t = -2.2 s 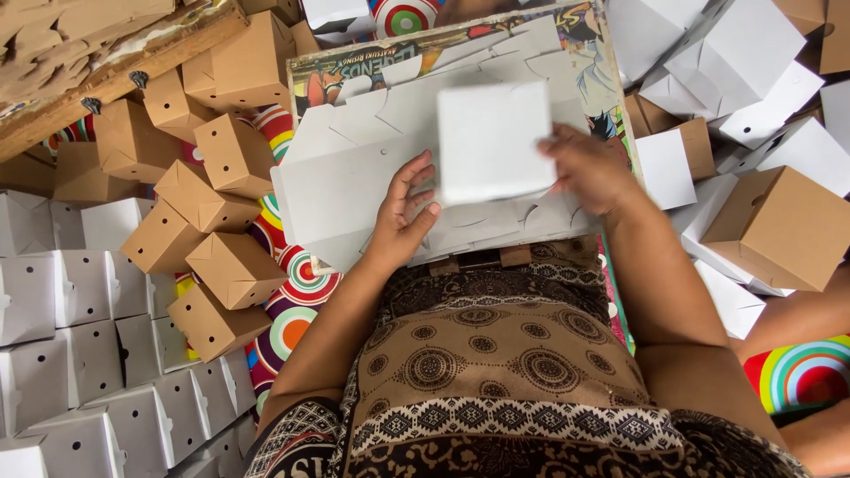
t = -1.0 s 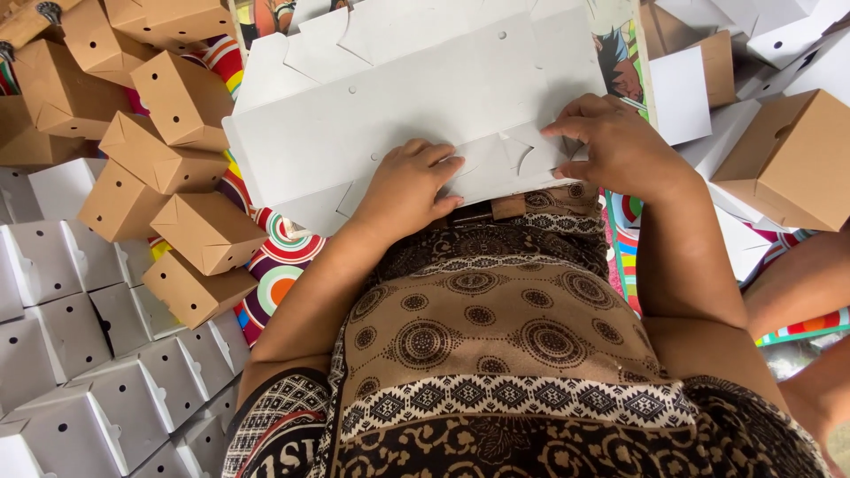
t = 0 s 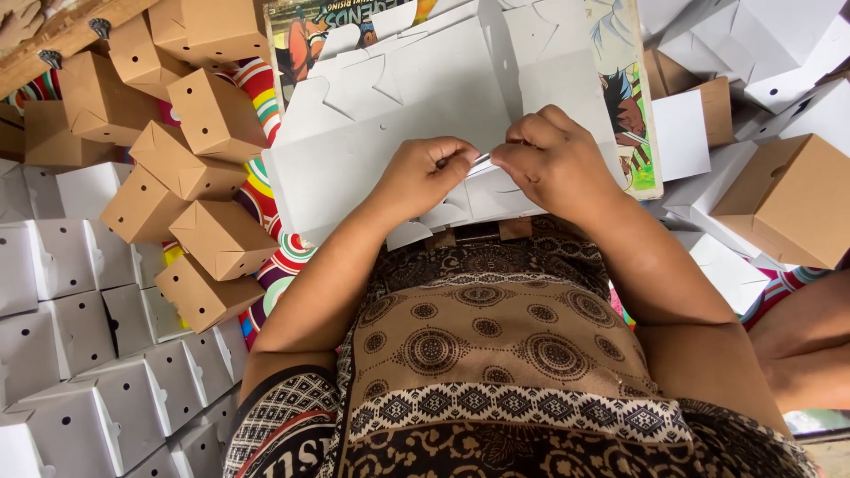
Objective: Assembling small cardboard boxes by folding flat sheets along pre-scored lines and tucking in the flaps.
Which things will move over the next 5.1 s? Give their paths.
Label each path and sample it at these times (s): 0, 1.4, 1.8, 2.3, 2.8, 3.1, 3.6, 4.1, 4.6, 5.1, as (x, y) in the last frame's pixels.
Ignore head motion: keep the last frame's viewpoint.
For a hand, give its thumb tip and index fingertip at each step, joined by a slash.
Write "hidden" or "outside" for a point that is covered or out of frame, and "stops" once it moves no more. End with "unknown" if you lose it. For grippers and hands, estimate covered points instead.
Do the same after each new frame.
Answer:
white cardboard box folded from a flat sheet: (445, 126) (375, 103) (393, 105) (486, 114) (481, 116) (499, 102) (507, 64) (499, 62) (436, 40) (421, 58)
left hand: (463, 160)/(475, 162) (398, 116)/(385, 122) (448, 138)/(437, 116) (427, 198)/(451, 172) (432, 183)/(448, 172) (436, 180)/(454, 172) (446, 105)/(465, 106) (484, 121)/(493, 137) (420, 57)/(420, 53) (437, 76)/(415, 83)
right hand: (496, 147)/(503, 158) (456, 157)/(452, 153) (472, 125)/(459, 111) (549, 30)/(563, 24) (610, 99)/(611, 99) (529, 192)/(521, 173) (597, 87)/(595, 91) (528, 119)/(520, 120) (472, 176)/(520, 117) (484, 118)/(479, 117)

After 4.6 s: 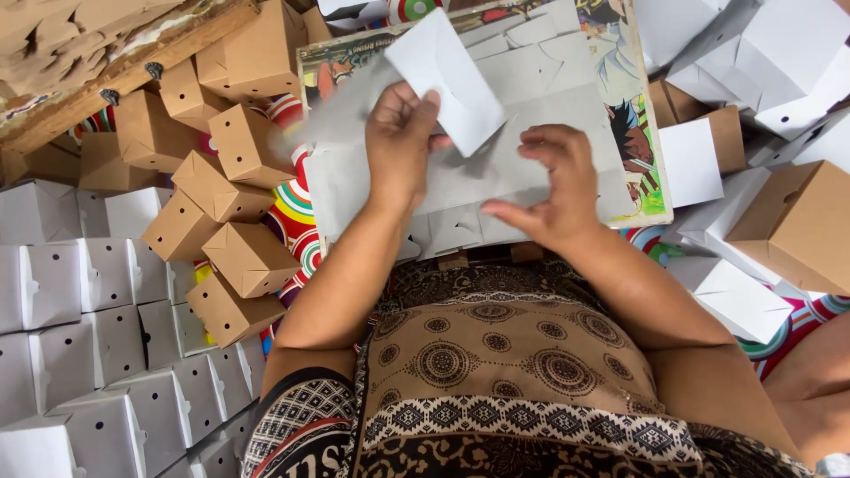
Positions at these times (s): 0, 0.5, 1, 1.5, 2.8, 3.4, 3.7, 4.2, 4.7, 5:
white cardboard box folded from a flat sheet: (442, 86) (443, 102) (436, 119) (469, 156) (471, 152) (471, 145) (450, 144) (457, 149) stops
left hand: (431, 96)/(431, 92) (446, 113)/(426, 119) (467, 122)/(440, 119) (457, 181)/(494, 150) (420, 167)/(412, 142) (423, 170)/(424, 142) (409, 166)/(406, 149) (415, 171)/(414, 148) (416, 165)/(398, 122) (414, 173)/(400, 129)
right hand: (479, 203)/(522, 150) (489, 151)/(484, 149) (499, 144)/(483, 146) (517, 133)/(522, 108) (524, 137)/(520, 129) (523, 145)/(514, 128) (503, 160)/(495, 141) (512, 152)/(497, 142) (504, 154)/(506, 122) (505, 154)/(500, 135)

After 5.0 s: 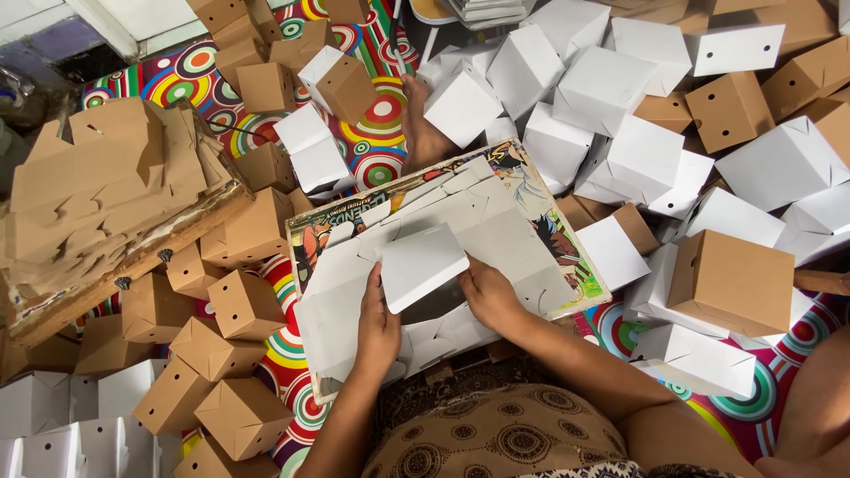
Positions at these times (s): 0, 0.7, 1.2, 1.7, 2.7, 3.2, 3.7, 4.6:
left hand: (392, 293)/(377, 260) (407, 305)/(386, 265) (409, 306)/(389, 264) (410, 304)/(390, 264) (413, 303)/(391, 261) (413, 305)/(394, 261) (401, 294)/(396, 265) (441, 342)/(444, 314)
right hand: (463, 267)/(458, 252) (476, 263)/(469, 251) (468, 256)/(461, 235) (470, 262)/(462, 241) (475, 258)/(465, 229) (468, 255)/(459, 233) (481, 258)/(473, 241) (469, 274)/(458, 252)

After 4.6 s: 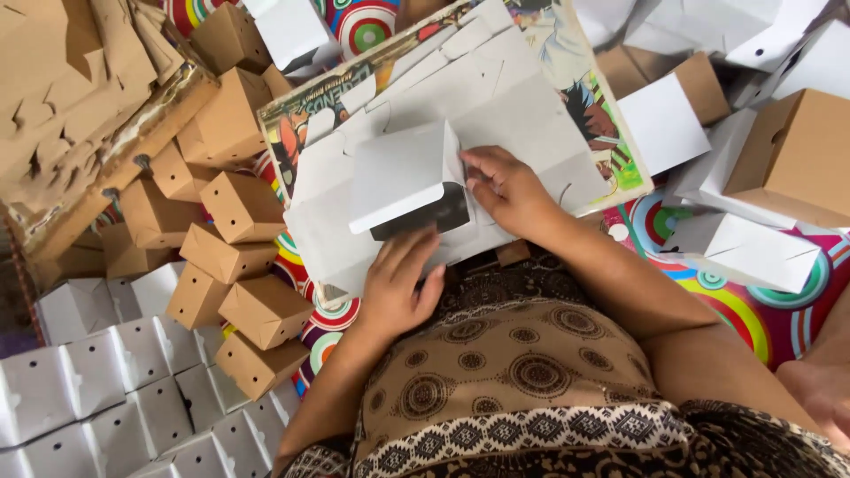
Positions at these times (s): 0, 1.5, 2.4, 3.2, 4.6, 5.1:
white cardboard box folded from a flat sheet: (491, 133) (491, 133) (491, 133) (491, 133) (440, 186) (435, 185)
left hand: (439, 264)/(441, 234) (394, 247)/(368, 194) (394, 240)/(394, 223) (448, 266)/(443, 233) (413, 214)/(421, 207) (443, 212)/(456, 205)
right hand: (473, 181)/(459, 155) (453, 235)/(438, 174) (455, 215)/(452, 215) (564, 165)/(551, 134) (549, 164)/(560, 151) (491, 201)/(477, 212)

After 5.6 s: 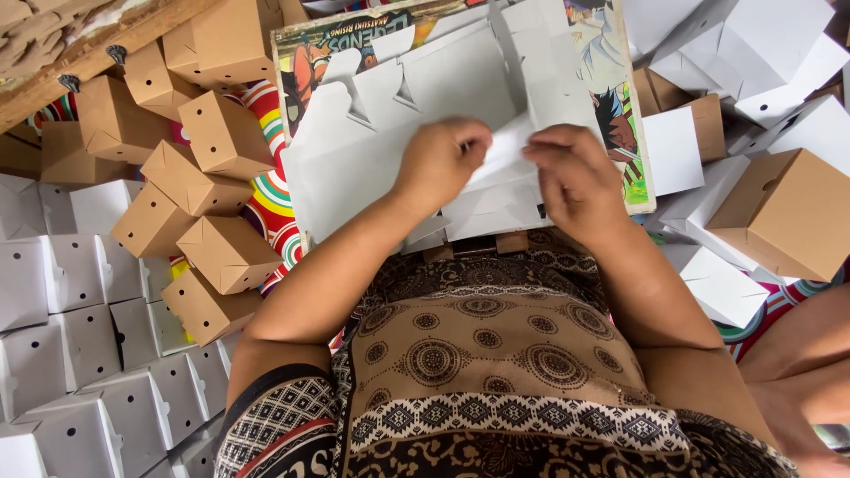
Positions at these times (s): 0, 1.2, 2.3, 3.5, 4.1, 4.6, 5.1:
white cardboard box folded from a flat sheet: (458, 133) (447, 122) (501, 137) (505, 123) (502, 122) (491, 118) (470, 119)
left hand: (480, 142)/(490, 139) (457, 141)/(443, 141) (456, 219)/(476, 191) (449, 186)/(465, 180) (463, 178)/(480, 167) (453, 174)/(466, 163) (445, 181)/(456, 173)
right hand: (544, 159)/(522, 156) (515, 163)/(499, 165) (563, 55)/(558, 42) (563, 172)/(569, 178) (549, 189)/(548, 187) (544, 188)/(541, 184) (545, 178)/(540, 146)

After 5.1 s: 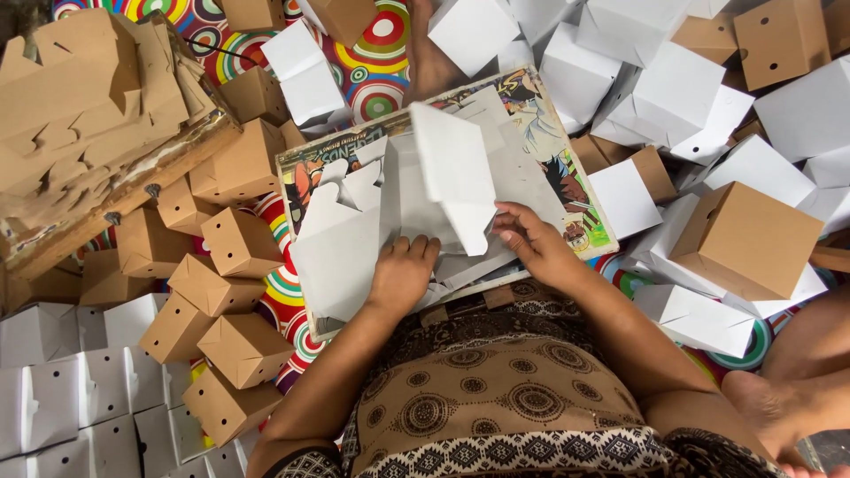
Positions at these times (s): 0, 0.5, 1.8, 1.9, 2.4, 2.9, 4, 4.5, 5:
white cardboard box folded from a flat sheet: (438, 193) (427, 185) (428, 190) (423, 191) (416, 186) (393, 172) (397, 224) (405, 234) (448, 230)
left hand: (425, 247)/(433, 238) (406, 236)/(418, 231) (426, 225)/(439, 222) (428, 227)/(438, 227) (440, 232)/(445, 225) (361, 189)/(359, 190) (425, 209)/(409, 202) (490, 230)/(463, 192) (489, 333)/(486, 312)
right hand: (507, 232)/(497, 206) (505, 238)/(494, 220) (479, 204)/(480, 207) (470, 213)/(471, 218) (464, 228)/(457, 221) (454, 274)/(472, 207) (458, 219)/(447, 213) (461, 223)/(458, 202) (499, 241)/(508, 234)

